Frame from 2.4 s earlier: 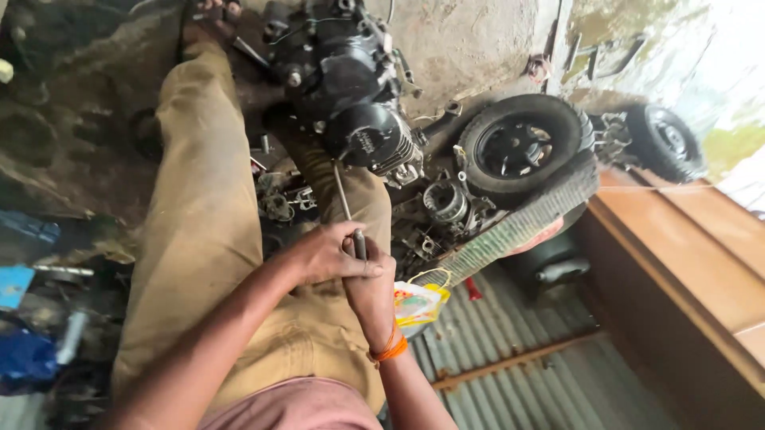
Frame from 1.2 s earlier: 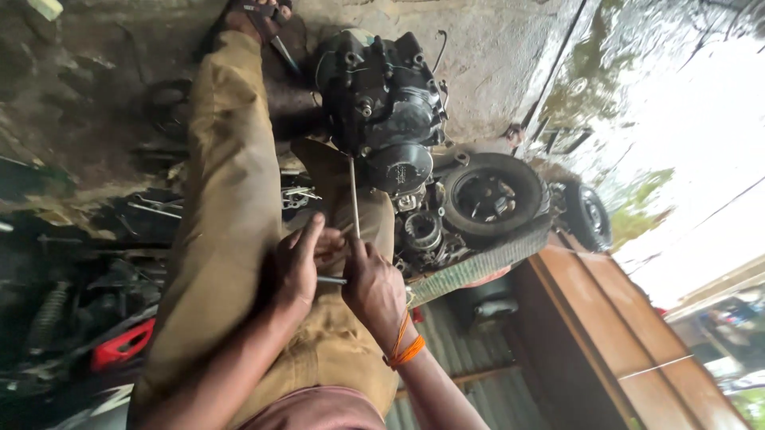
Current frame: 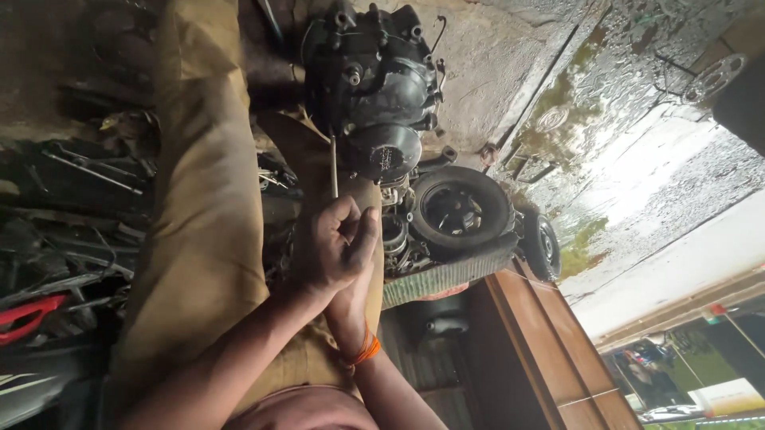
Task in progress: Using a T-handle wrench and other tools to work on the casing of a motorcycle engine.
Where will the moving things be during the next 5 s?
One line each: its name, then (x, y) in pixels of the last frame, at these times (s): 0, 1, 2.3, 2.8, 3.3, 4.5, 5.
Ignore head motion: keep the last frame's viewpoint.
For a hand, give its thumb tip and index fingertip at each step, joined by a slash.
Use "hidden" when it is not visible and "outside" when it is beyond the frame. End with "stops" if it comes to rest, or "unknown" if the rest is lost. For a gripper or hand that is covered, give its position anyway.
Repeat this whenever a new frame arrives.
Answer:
metal T-handle socket wrench: (335, 191) (337, 195) (312, 175) (308, 165) (296, 147) (321, 138) (312, 102)
left hand: (375, 213)/(350, 239) (365, 264)/(362, 253) (341, 160)/(338, 149) (323, 139)/(329, 140) (318, 140)/(329, 192) (430, 198)/(376, 201) (342, 100)/(344, 107)
right hand: (341, 236)/(343, 222) (315, 247)/(319, 252) (293, 239)/(294, 213) (297, 224)/(301, 182) (306, 228)/(315, 196) (313, 189)/(314, 174) (294, 181)/(292, 127)

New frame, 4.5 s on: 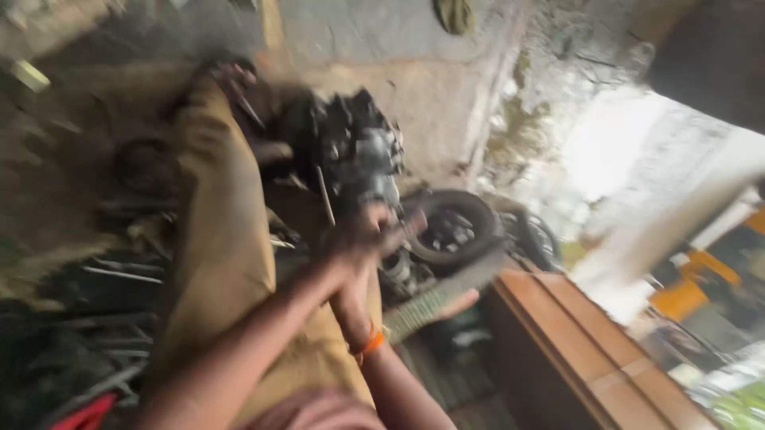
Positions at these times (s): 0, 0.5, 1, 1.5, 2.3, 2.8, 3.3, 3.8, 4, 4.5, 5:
metal T-handle socket wrench: (330, 215) (320, 193) (313, 185) (293, 167) (325, 177) (351, 210) (346, 166) (356, 153) (335, 142) (363, 140) (372, 140)
left hand: (413, 240)/(377, 250) (337, 183)/(338, 188) (319, 170)/(333, 174) (288, 154)/(293, 200) (387, 180)/(366, 208) (341, 167)/(348, 176) (366, 167)/(365, 164) (330, 189)/(355, 194) (329, 144)/(350, 146) (351, 148)/(360, 162) (364, 154)/(368, 173)
right hand: (330, 251)/(328, 240) (322, 249)/(316, 215) (324, 221)/(307, 190) (342, 243)/(342, 232) (303, 285)/(317, 255) (350, 233)/(344, 239) (351, 228)/(353, 191) (374, 203)/(368, 172) (355, 221)/(349, 190) (369, 230)/(379, 213) (373, 222)/(374, 211)

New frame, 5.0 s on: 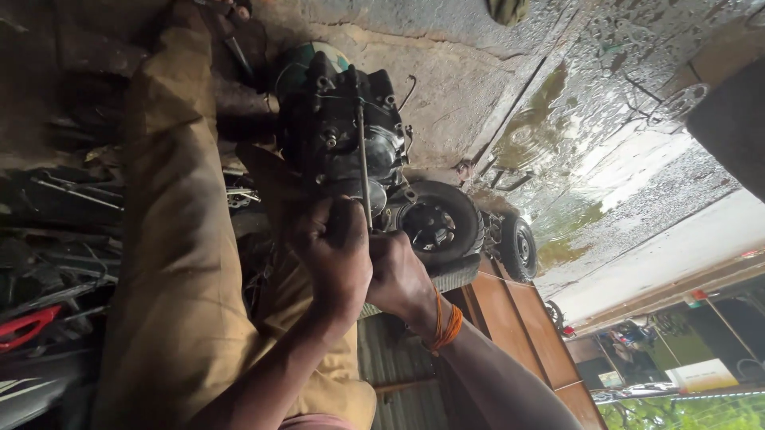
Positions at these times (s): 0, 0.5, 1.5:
metal T-handle socket wrench: (365, 185) (399, 201) (370, 346)
left hand: (354, 202)/(354, 225) (413, 183)/(408, 186) (195, 253)/(160, 249)
right hand: (350, 271)/(353, 257) (377, 240)/(395, 223) (377, 356)/(367, 347)

